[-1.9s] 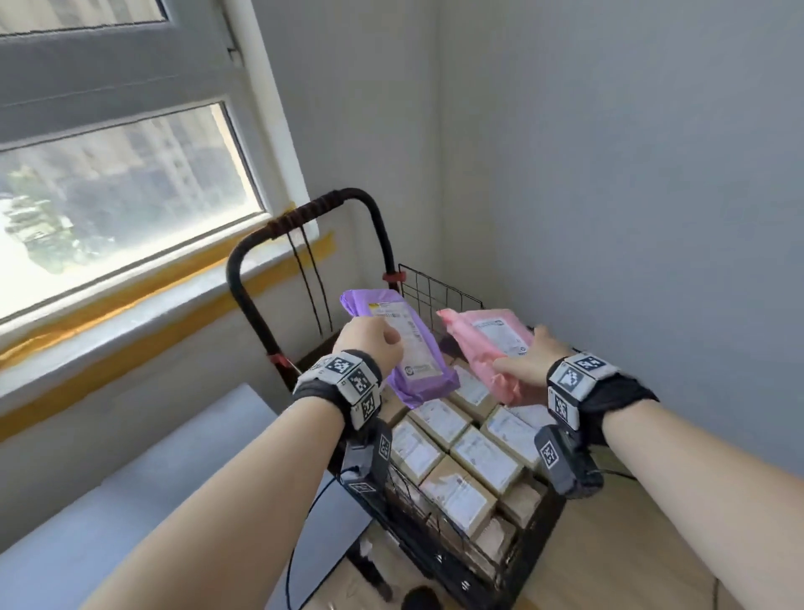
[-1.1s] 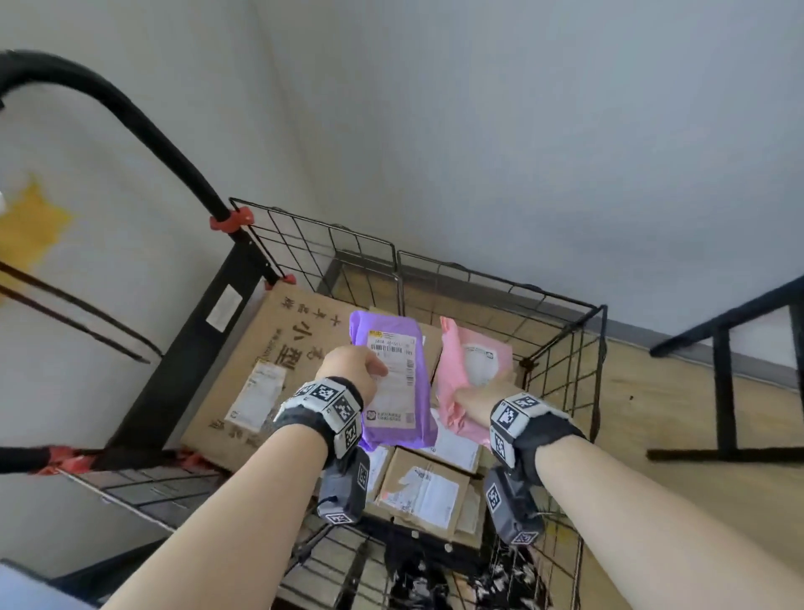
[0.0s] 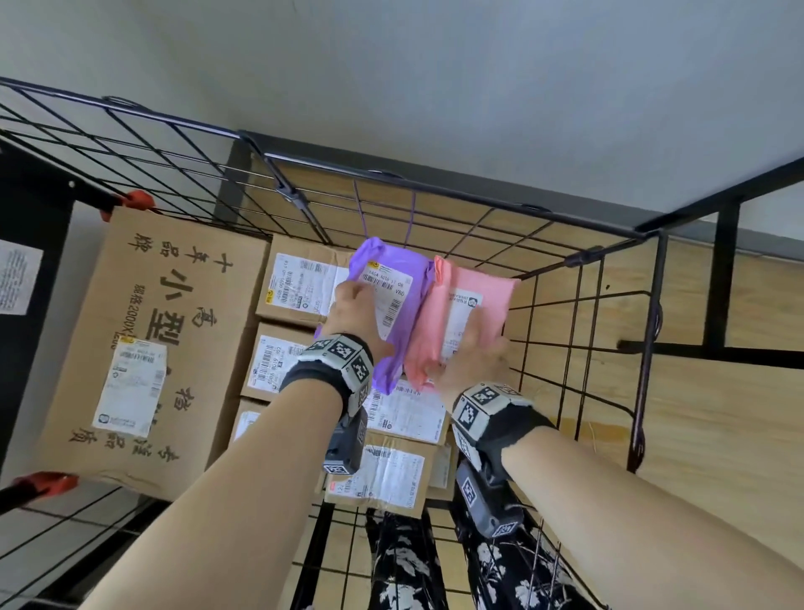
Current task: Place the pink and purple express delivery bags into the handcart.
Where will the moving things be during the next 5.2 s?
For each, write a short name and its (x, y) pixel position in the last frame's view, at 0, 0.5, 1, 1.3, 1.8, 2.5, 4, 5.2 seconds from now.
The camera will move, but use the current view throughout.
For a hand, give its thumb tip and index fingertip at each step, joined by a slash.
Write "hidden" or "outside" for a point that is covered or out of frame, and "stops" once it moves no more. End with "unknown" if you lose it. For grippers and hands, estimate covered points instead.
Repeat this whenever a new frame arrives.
purple delivery bag: (387, 308) (372, 309) (375, 302) (369, 306) (371, 329) stops
pink delivery bag: (460, 321) (455, 307) (457, 304) (456, 302) (464, 319) stops
left hand: (393, 347)/(368, 288) (400, 357)/(397, 297) (406, 360)/(404, 291) (362, 363)/(385, 296) (294, 441)/(318, 403) unknown
right hand: (426, 358)/(480, 307) (422, 347)/(438, 303) (412, 354)/(418, 307) (441, 361)/(434, 328) (410, 447)/(415, 434) unknown

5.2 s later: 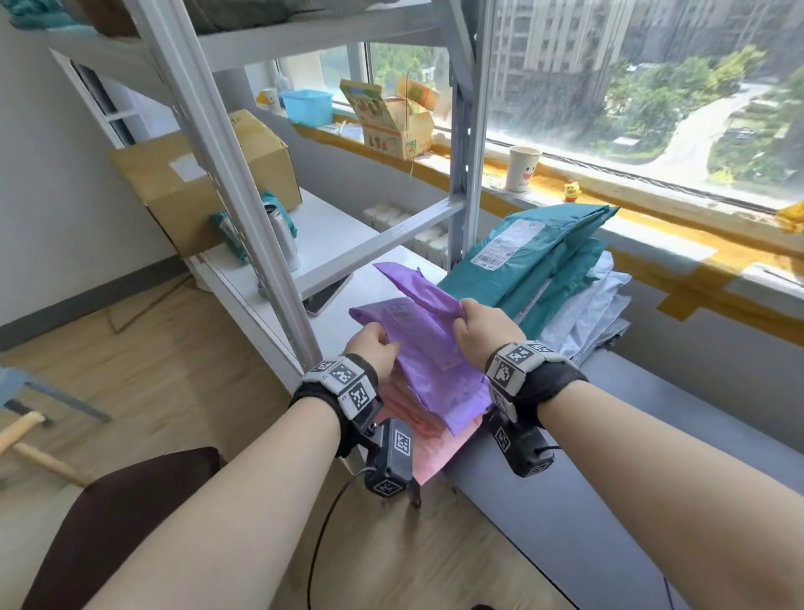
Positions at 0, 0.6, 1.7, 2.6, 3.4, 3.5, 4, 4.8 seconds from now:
purple delivery bag: (421, 358) (481, 355) hidden outside outside outside outside hidden
purple delivery bag: (425, 294) (546, 302) hidden hidden outside outside outside hidden
left hand: (400, 344)/(391, 346) (454, 331)/(438, 340) unknown
right hand: (461, 314)/(465, 321) (582, 352)/(576, 351) unknown

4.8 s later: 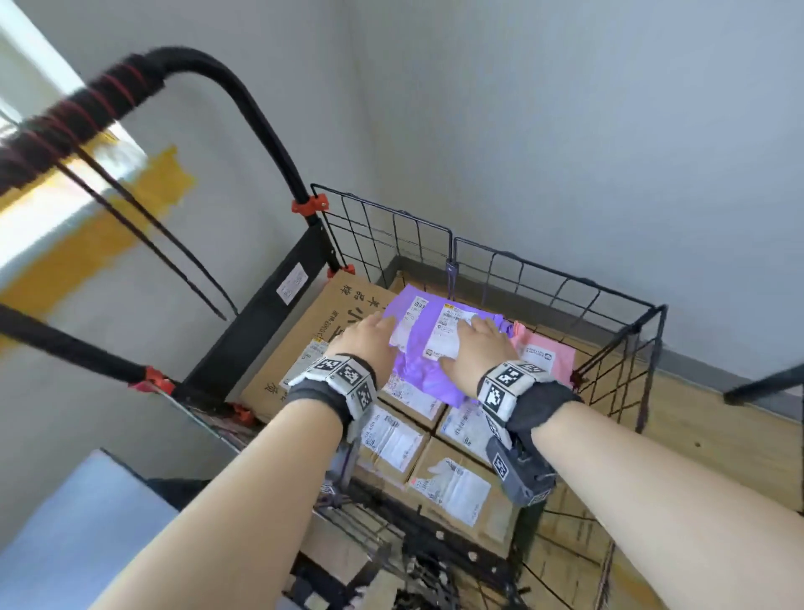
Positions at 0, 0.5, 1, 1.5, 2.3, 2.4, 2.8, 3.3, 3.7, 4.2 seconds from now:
left hand: (392, 343)/(395, 311) (253, 509)/(238, 447) unknown
right hand: (440, 353)/(461, 316) (351, 454)/(356, 385) unknown

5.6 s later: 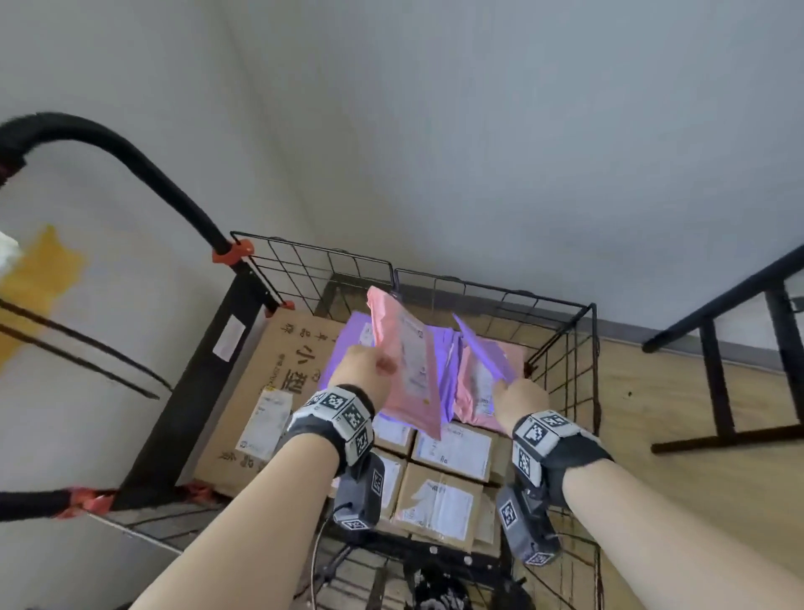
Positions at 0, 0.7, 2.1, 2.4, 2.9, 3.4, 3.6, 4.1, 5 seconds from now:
purple delivery bag: (485, 352) (481, 382) (437, 395) (437, 395) (437, 395) hidden hidden hidden hidden
pink delivery bag: (406, 362) (399, 365) (387, 367) stops
left hand: (381, 369)/(395, 369) (379, 386)/(371, 374) (360, 383)/(357, 370) (335, 438)/(333, 412) unknown
right hand: (505, 375)/(510, 391) (445, 412)/(452, 377) (444, 410)/(447, 361) (430, 406)/(435, 357) outside unknown

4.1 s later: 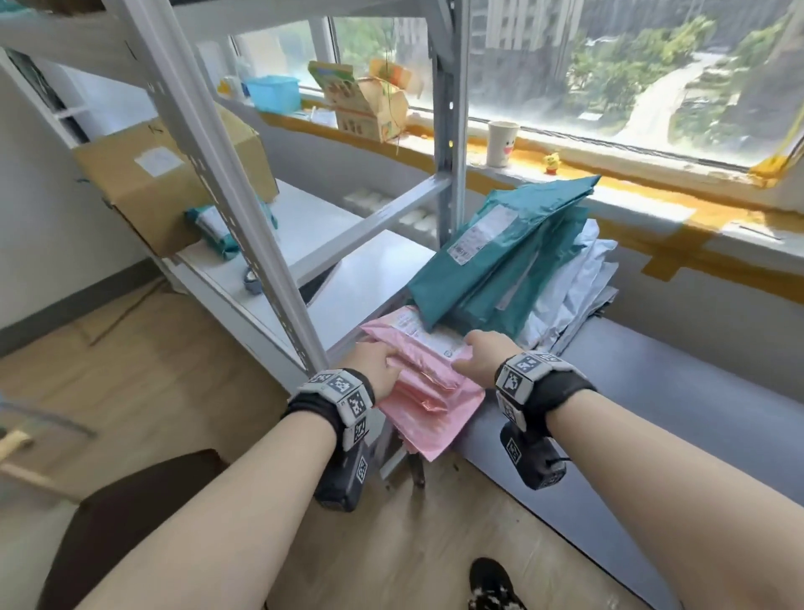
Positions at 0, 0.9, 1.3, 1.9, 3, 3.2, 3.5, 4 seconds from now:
pink delivery bag: (421, 346) (413, 355) (412, 347) (421, 348) (411, 327) (427, 323) (487, 316) outside
pink delivery bag: (417, 384) (410, 371) (400, 366) (406, 368) (380, 397) (380, 384) (412, 372) outside
left hand: (394, 362)/(394, 358) (406, 378)/(379, 360) (385, 376)/(370, 361) (398, 366)/(383, 354) (381, 363)/(367, 334) (382, 364)/(373, 336) (410, 349)/(414, 325) (738, 452)/outside
right hand: (456, 358)/(468, 345) (442, 374)/(457, 342) (444, 356)/(455, 326) (457, 351)/(461, 333) (416, 376)/(433, 345) (427, 377)/(450, 345) (483, 376)/(512, 344) outside

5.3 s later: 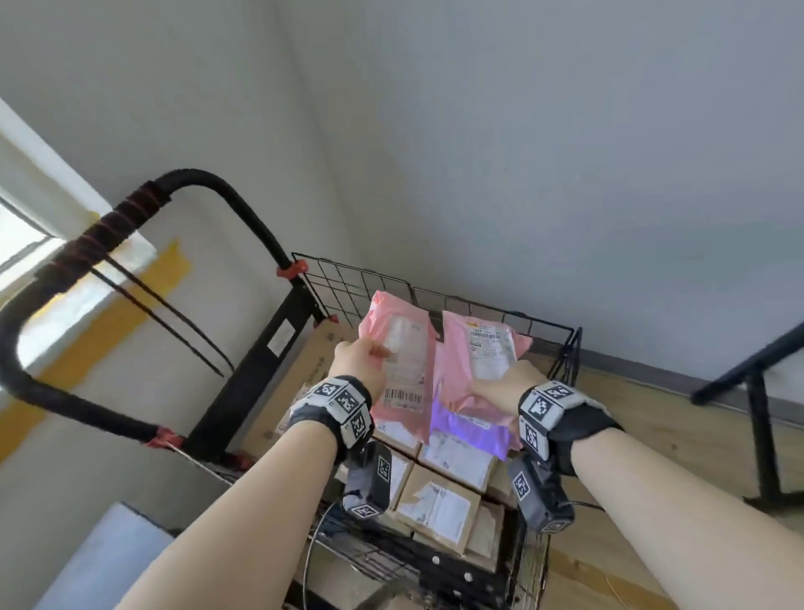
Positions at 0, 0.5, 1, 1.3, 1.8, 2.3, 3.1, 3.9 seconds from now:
pink delivery bag: (481, 360) (484, 389) (475, 383) (476, 390) (494, 397) (491, 394) (465, 448) hidden
pink delivery bag: (400, 362) (416, 361) (412, 369) (415, 373) (432, 378) (427, 373) (414, 423) hidden
left hand: (375, 358)/(388, 355) (398, 350)/(406, 352) (413, 381)/(414, 348) (418, 389)/(435, 370) (432, 399)/(451, 373) (423, 388)/(442, 362) (337, 433)/(342, 397) unknown
right hand: (468, 390)/(491, 398) (459, 400)/(502, 374) (448, 395)/(471, 369) (453, 406)/(456, 380) (465, 416)/(471, 384) (465, 412)/(473, 378) (418, 404)/(420, 382) outside

